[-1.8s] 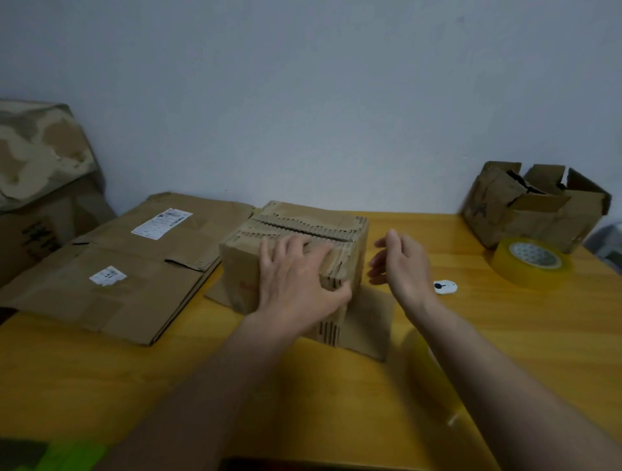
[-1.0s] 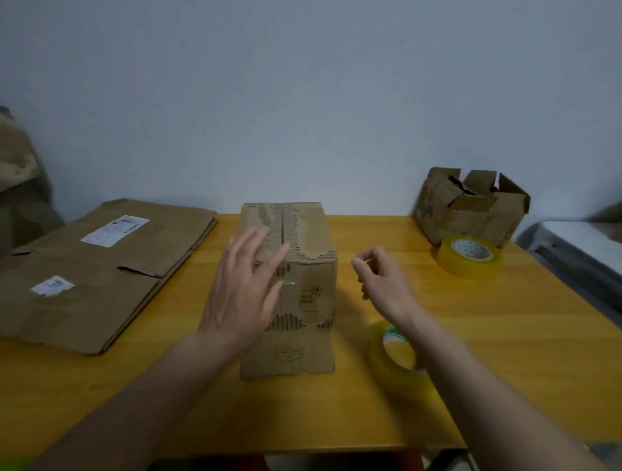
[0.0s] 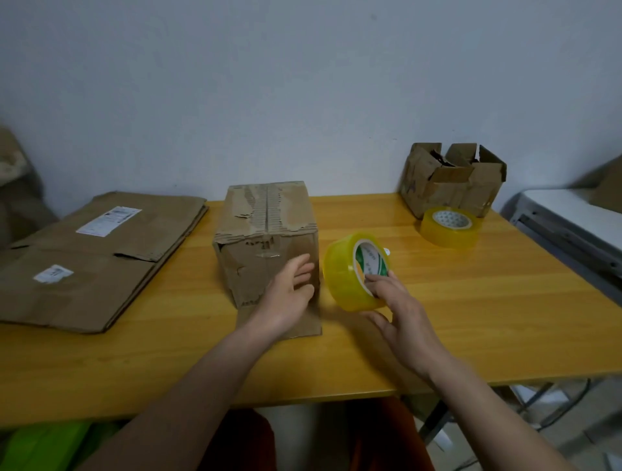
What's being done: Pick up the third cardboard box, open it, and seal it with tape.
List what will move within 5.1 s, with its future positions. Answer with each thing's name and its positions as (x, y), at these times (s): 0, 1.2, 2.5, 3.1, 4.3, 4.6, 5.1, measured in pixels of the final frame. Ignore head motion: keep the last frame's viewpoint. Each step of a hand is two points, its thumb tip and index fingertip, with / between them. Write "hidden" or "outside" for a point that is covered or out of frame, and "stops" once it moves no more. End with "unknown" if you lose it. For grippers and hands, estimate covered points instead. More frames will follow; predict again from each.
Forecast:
yellow tape roll with green core: (357, 272) (328, 288) (362, 265) (365, 264) (361, 215) (356, 235) (355, 239)
left hand: (308, 284)/(306, 252) (293, 266)/(296, 267) (262, 259)/(266, 267) (222, 255)/(229, 264) (204, 217)/(206, 227) (214, 235)/(215, 248) (203, 266)/(190, 248)
right hand: (363, 315)/(359, 291) (321, 308)/(323, 282) (370, 280)/(372, 251) (384, 275)/(380, 245) (386, 214)/(377, 186) (375, 236)/(366, 216) (372, 241)/(369, 221)

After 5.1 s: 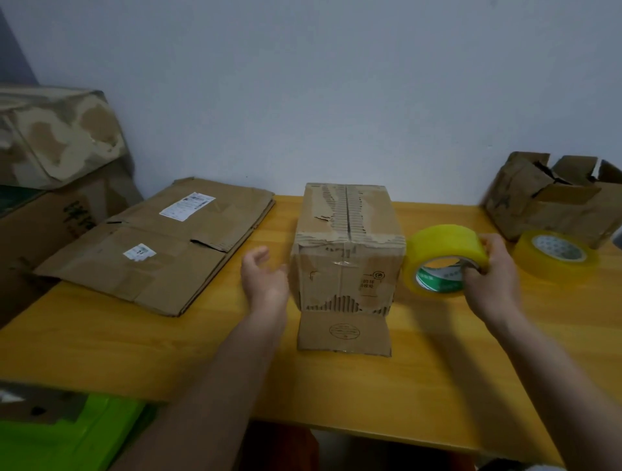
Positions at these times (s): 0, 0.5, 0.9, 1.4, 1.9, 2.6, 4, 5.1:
small cardboard box with red print: (347, 251) (335, 242) (362, 235) (386, 236) (384, 238) (393, 235) stops
yellow tape roll with green core: (444, 259) (398, 277) (377, 284) (343, 272) (332, 267) (332, 274) (345, 302) (337, 303)
small white box cutter: (468, 277) (468, 277) (468, 277) (461, 288) (419, 209) (357, 208) (360, 215) (385, 306)
left hand: (278, 267)/(266, 247) (337, 215)/(293, 214) (358, 238)/(347, 213) (350, 232)/(365, 214) (349, 231)/(360, 189) (358, 267)/(327, 257) (341, 252)/(337, 246) (339, 255)/(335, 236)
right hand: (468, 266)/(467, 242) (394, 290)/(405, 266) (430, 252)/(413, 274) (461, 286)/(459, 279) (405, 208)/(397, 219) (353, 200)/(358, 213) (351, 216)/(359, 217) (383, 305)/(385, 298)

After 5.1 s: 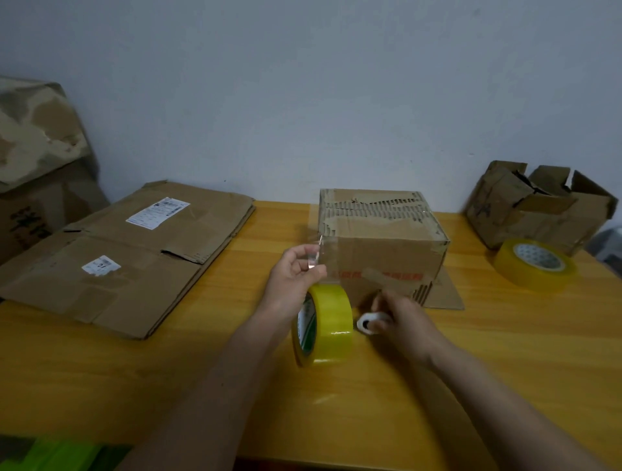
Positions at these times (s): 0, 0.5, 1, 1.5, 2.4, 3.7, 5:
small cardboard box with red print: (381, 248) (381, 248) (381, 248) (381, 248) (381, 248) (319, 262) (313, 261)
yellow tape roll with green core: (324, 324) (320, 324) (317, 326) (324, 332) (319, 327) (427, 366) (427, 366)
left hand: (325, 269)/(321, 249) (317, 270)/(311, 252) (305, 279)/(299, 256) (307, 285)/(293, 241) (307, 282)/(309, 284) (314, 247)/(333, 223) (259, 262)/(283, 240)
right hand: (371, 321)/(373, 313) (317, 232)/(306, 218) (309, 261)/(313, 258) (325, 274)/(320, 292) (310, 318)/(338, 261) (368, 208)/(351, 225) (300, 261)/(311, 217)

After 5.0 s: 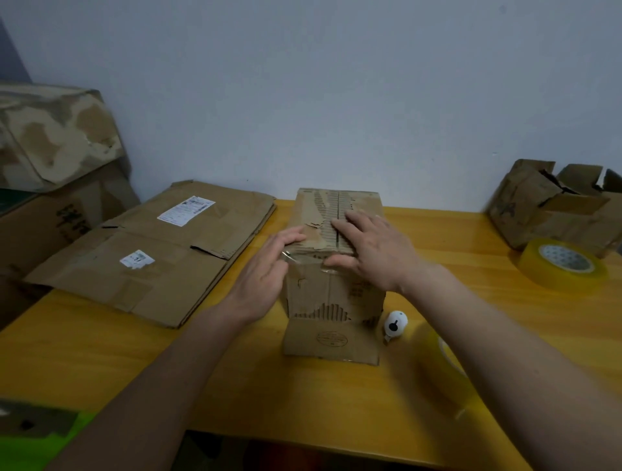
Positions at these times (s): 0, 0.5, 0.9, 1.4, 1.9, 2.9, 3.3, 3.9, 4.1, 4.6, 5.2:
small white box cutter: (395, 324) (395, 324) (395, 324) (395, 324) (395, 324) (395, 324) (395, 324) (400, 323) (431, 316) stops
left hand: (285, 258)/(308, 237) (276, 273)/(300, 236) (262, 277)/(293, 232) (256, 275)/(293, 233) (253, 274)/(292, 233) (324, 211)/(313, 229) (296, 215)/(313, 225) (375, 239)/(348, 217) (367, 242)/(353, 217) (331, 257)/(336, 237) (304, 219)/(314, 219)
right hand: (324, 258)/(334, 215) (305, 269)/(322, 217) (291, 253)/(311, 220) (293, 272)/(306, 223) (286, 275)/(307, 224) (348, 216)/(344, 209) (347, 237)/(355, 226) (398, 325)/(385, 322) (430, 296)/(410, 285) (336, 221)/(334, 203) (339, 247)/(344, 231)

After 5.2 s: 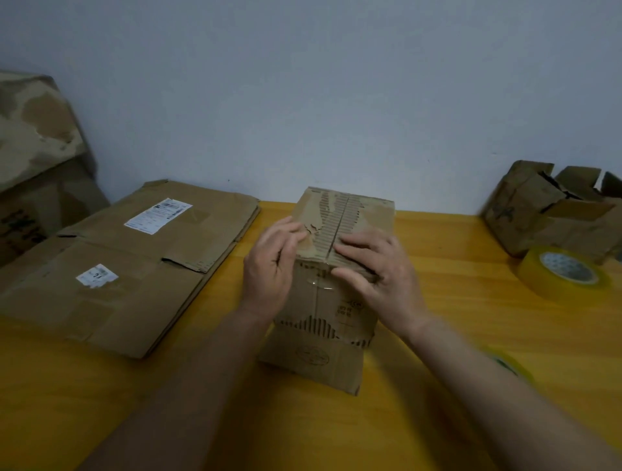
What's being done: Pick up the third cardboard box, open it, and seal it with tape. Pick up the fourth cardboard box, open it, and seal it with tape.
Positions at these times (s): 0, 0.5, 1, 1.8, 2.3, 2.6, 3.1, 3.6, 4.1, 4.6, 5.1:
small cardboard box with red print: (334, 268) (327, 274) (324, 288) (321, 241) (321, 284) (341, 264) (430, 228) (476, 209) (474, 201) stops
cardboard box with white shipping labels: (128, 258) (128, 258) (128, 258) (128, 258) (128, 258) (128, 258) (128, 258) (128, 258) (128, 258) (149, 249) (157, 259)
left hand: (290, 232)/(302, 231) (339, 246)/(322, 218) (312, 265)/(227, 250) (253, 290)/(251, 264) (242, 273)/(190, 255) (319, 250)/(274, 214) (423, 225)/(394, 183) (467, 205)/(448, 159) (303, 265)/(301, 272) (159, 344)/(122, 303) (134, 261)/(124, 285)
right hand: (331, 267)/(336, 246) (352, 232)/(337, 250) (372, 216)/(379, 236) (392, 283)/(379, 261) (421, 252)/(428, 235) (417, 239)/(414, 205) (495, 222)/(515, 180) (539, 199)/(565, 167) (397, 250)/(386, 248) (212, 348)/(205, 309) (205, 288)/(214, 297)

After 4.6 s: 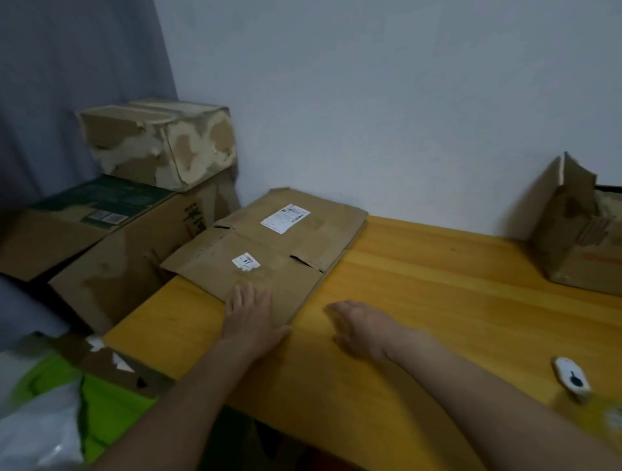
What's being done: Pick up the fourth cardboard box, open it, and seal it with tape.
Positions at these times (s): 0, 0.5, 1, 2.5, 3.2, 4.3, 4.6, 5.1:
cardboard box with white shipping labels: (269, 246) (271, 253) (367, 286) (467, 338) (466, 295) (447, 221) (440, 247) (442, 247)
left hand: (290, 323)/(264, 284) (303, 251)/(297, 267) (446, 310)/(413, 273) (411, 185)/(412, 188) (374, 211)/(376, 214) (375, 228)/(380, 227) (360, 234)/(340, 259) (359, 278)/(384, 268)
right hand: (334, 336)/(327, 301) (340, 282)/(339, 292) (463, 324)/(445, 300) outside outside/(603, 177) (572, 200)/(571, 165) (566, 255)/(583, 207) (611, 257)/(621, 260)

